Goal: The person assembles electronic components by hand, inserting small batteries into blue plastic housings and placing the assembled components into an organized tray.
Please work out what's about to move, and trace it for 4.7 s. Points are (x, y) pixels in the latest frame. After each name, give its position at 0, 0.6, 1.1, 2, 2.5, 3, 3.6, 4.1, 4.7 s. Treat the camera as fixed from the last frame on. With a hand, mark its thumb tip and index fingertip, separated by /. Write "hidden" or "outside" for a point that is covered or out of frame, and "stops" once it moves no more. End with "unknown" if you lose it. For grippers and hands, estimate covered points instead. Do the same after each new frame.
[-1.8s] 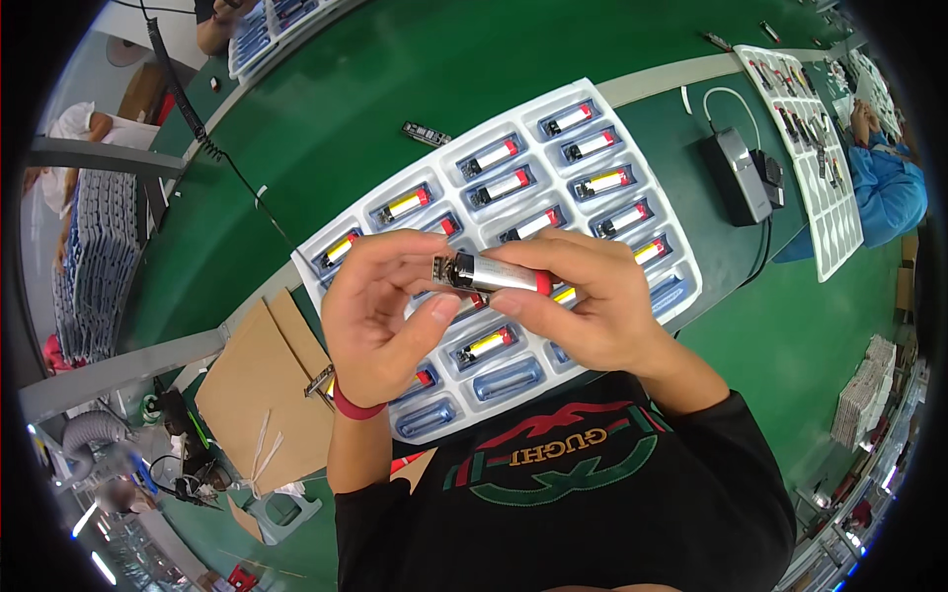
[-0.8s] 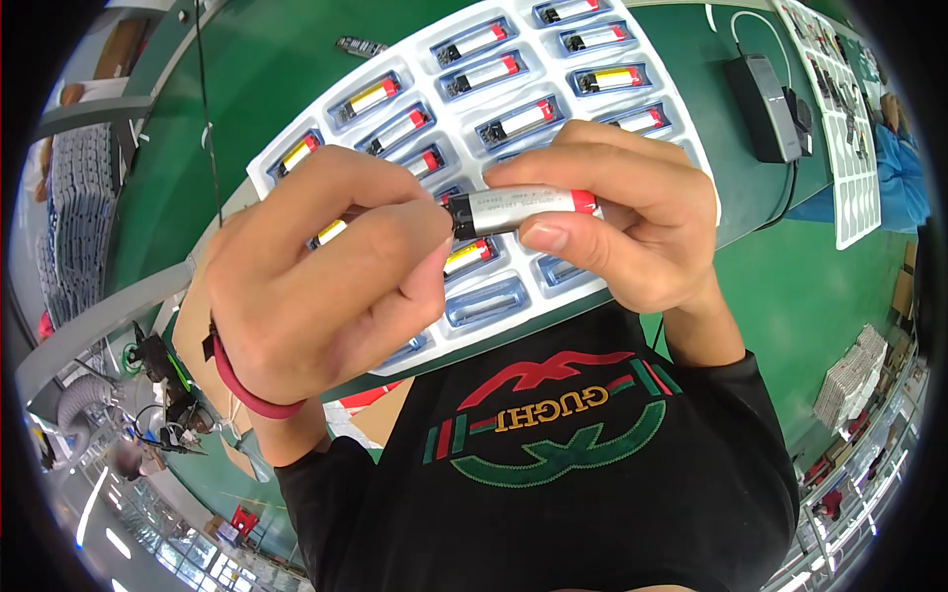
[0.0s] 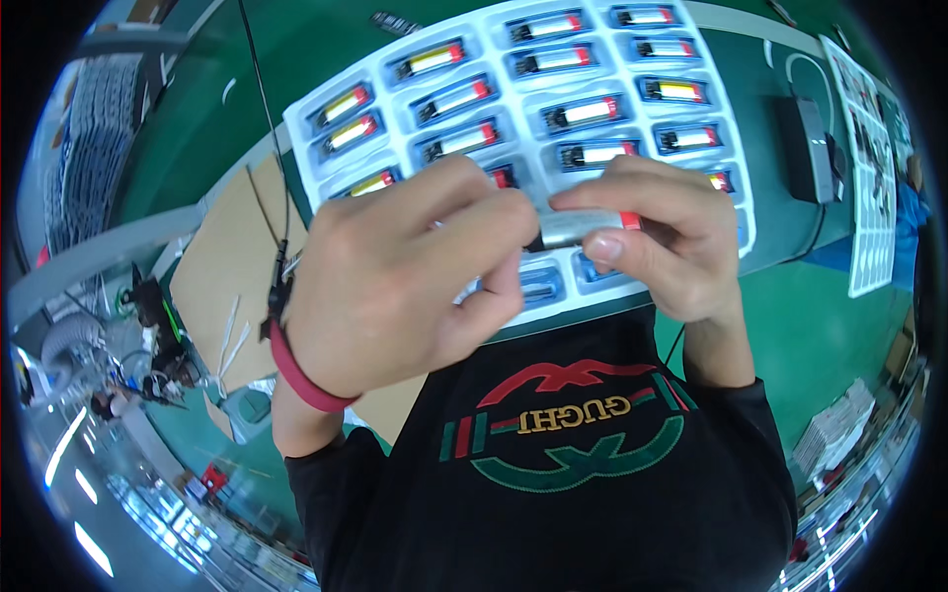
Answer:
silver battery with red cap: (578, 226) (543, 231) (563, 181) (558, 172) (546, 176) (529, 177) hidden hidden (435, 286)
blue plastic housing: (420, 317) (421, 317) (408, 276) (513, 184) (518, 185) (516, 182) (509, 154) (519, 197) (435, 286)
left hand: (480, 256)/(504, 236) (408, 339)/(411, 305) (320, 298)/(373, 222) (539, 212)/(489, 149) (547, 210)/(502, 152) (537, 211)/(498, 152) (472, 179)/(458, 122) (488, 194)/(490, 139) (340, 204)/(332, 190)
right hand: (585, 250)/(568, 209) (560, 247)/(542, 208) (591, 197)/(559, 159) (593, 195)/(592, 131) (579, 186)/(578, 139) (561, 181)/(571, 144) (537, 178)/(560, 138) (586, 221)/(586, 167) (463, 297)/(460, 269)

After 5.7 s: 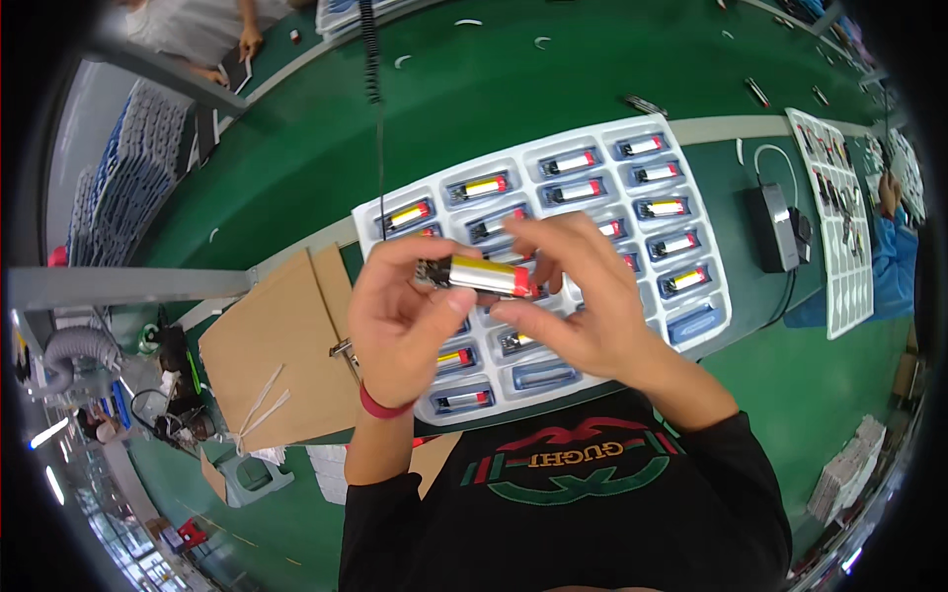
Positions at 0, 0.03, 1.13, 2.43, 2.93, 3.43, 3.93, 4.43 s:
silver and yellow battery with red cap: (477, 275) (488, 278) (563, 269) (659, 279) (574, 287) (547, 283) (510, 271) (511, 272)
blue plastic housing: (545, 374) (545, 374) (545, 374) (571, 298) (563, 287) (559, 283) (551, 273) (556, 275)
left hand: (454, 288)/(433, 236) (468, 294)/(446, 240) (524, 283)/(530, 265) (567, 327)/(547, 249) (570, 313)/(553, 266) (564, 310)/(545, 271) (549, 294)/(516, 266) (555, 299)/(518, 272)
right hand: (503, 316)/(512, 238) (511, 312)/(518, 237) (598, 298)/(605, 252) (692, 278)/(687, 253) (624, 290)/(621, 255) (592, 289)/(600, 258) (574, 278)/(602, 263) (583, 280)/(612, 261)

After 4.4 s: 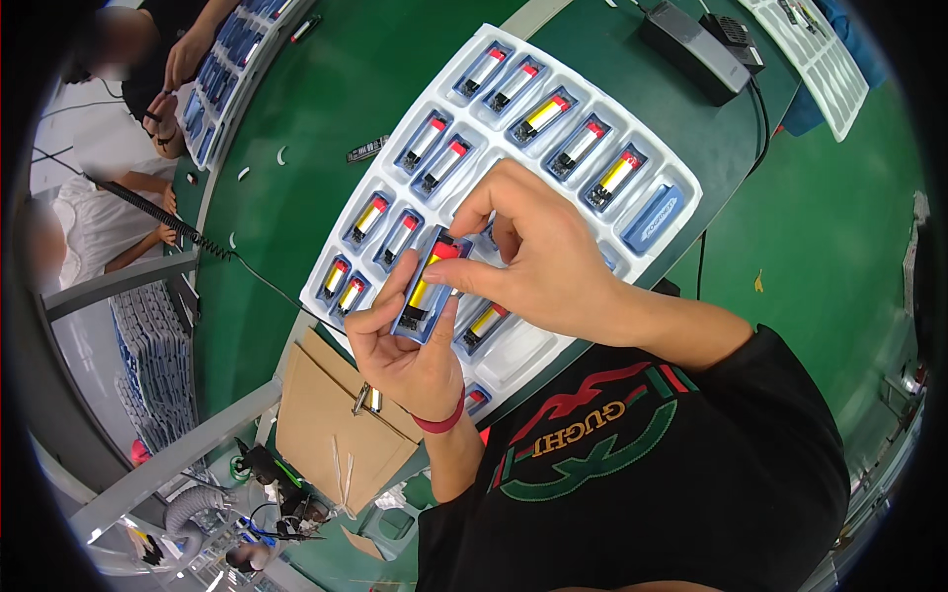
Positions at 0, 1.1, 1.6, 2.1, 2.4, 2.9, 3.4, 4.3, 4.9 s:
silver and yellow battery with red cap: (428, 283) hidden (435, 310) (417, 278) (302, 274) (383, 302) (518, 363) stops
blue plastic housing: (427, 287) (458, 319) (433, 317) (412, 279) (302, 275) (380, 305) (515, 365) (521, 358) (521, 358)
silver and yellow battery with red cap: (366, 149) (366, 149) (366, 149) (366, 149) (366, 149) (366, 149) (366, 149) (284, 265) (413, 252)
left hand: (450, 301)/(395, 304) (453, 328)/(431, 307) (426, 332)/(418, 349) (399, 300)/(388, 275) (292, 284)/(290, 275) (362, 314)/(362, 294) (306, 280)/(301, 257) (309, 256)/(294, 230) (395, 276)/(360, 237)
right hand: (450, 278)/(472, 238) (507, 307)/(487, 285) (474, 352)/(421, 262) (481, 301)/(440, 237) (516, 337)/(490, 313) (517, 330)/(491, 281) (548, 373)/(516, 350) (528, 318)/(505, 286) (450, 283)/(420, 231)

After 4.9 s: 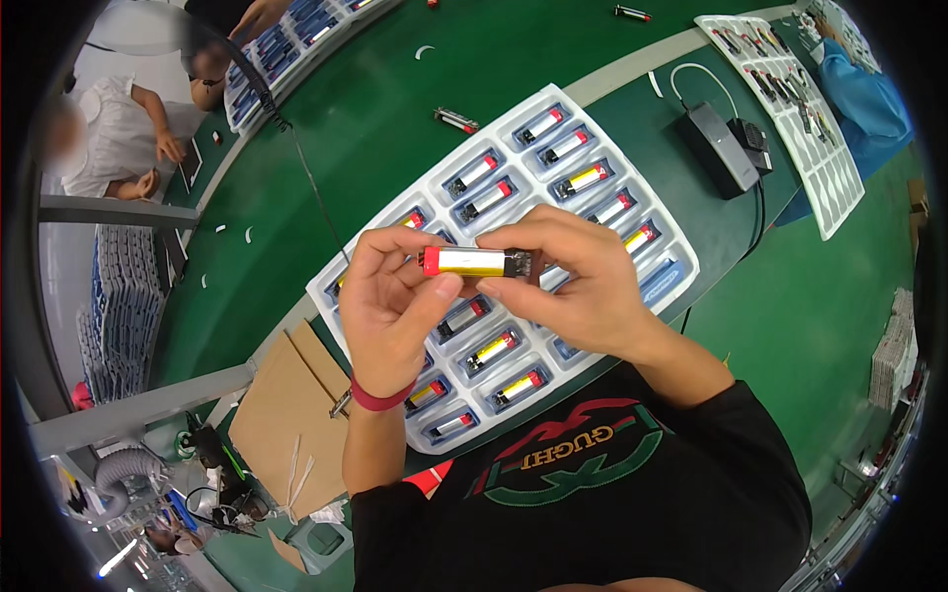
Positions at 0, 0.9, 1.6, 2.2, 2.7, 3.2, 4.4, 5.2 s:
silver and yellow battery with red cap: (476, 262) (568, 297) (580, 311) (651, 291) (658, 262) (522, 275) (463, 304) (496, 287)
blue plastic housing: (566, 348) (566, 348) (566, 348) (566, 348) (597, 337) (348, 322) (453, 311) (479, 290)
left hand: (450, 280)/(424, 236) (489, 293)/(513, 277) (513, 314)/(523, 283) (586, 295)/(609, 263) (591, 352)/(591, 321) (341, 355)/(308, 304) (467, 325)/(440, 285) (461, 309)/(451, 280)
right hand: (494, 299)/(483, 246) (552, 261)/(558, 319) (559, 277)/(547, 335) (648, 262)/(633, 296) (656, 281)/(652, 253) (523, 294)/(510, 256) (483, 311)/(482, 267) (499, 302)/(500, 273)

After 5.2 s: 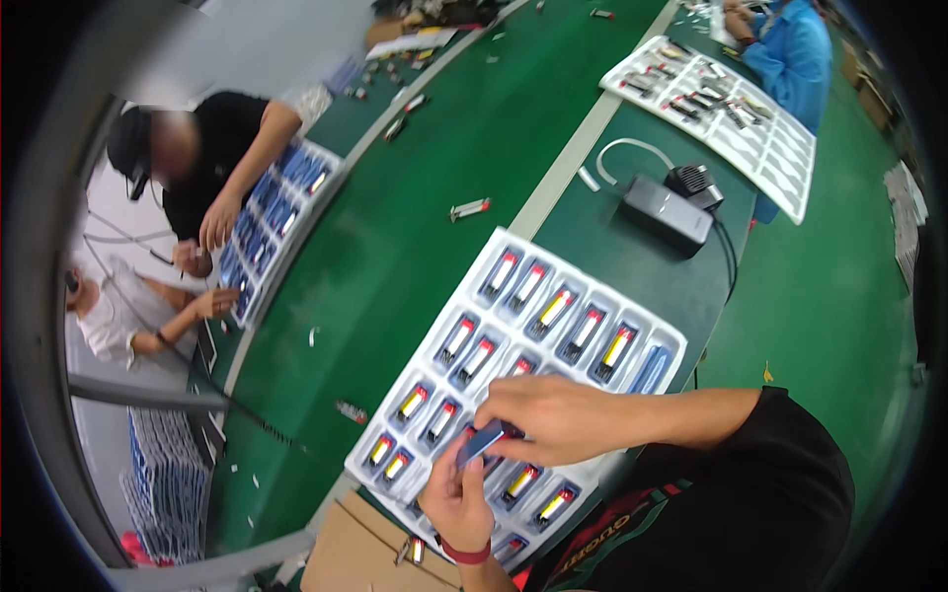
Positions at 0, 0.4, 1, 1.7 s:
blue plastic housing: (483, 443) (491, 455) (506, 480) (536, 468)
left hand: (474, 460)/(459, 438) (476, 470)/(454, 454) (500, 490)/(477, 483) (520, 473)/(505, 458)
right hand: (497, 453)/(492, 428) (506, 460)/(491, 442) (536, 469)/(501, 463) (567, 450)/(566, 437)

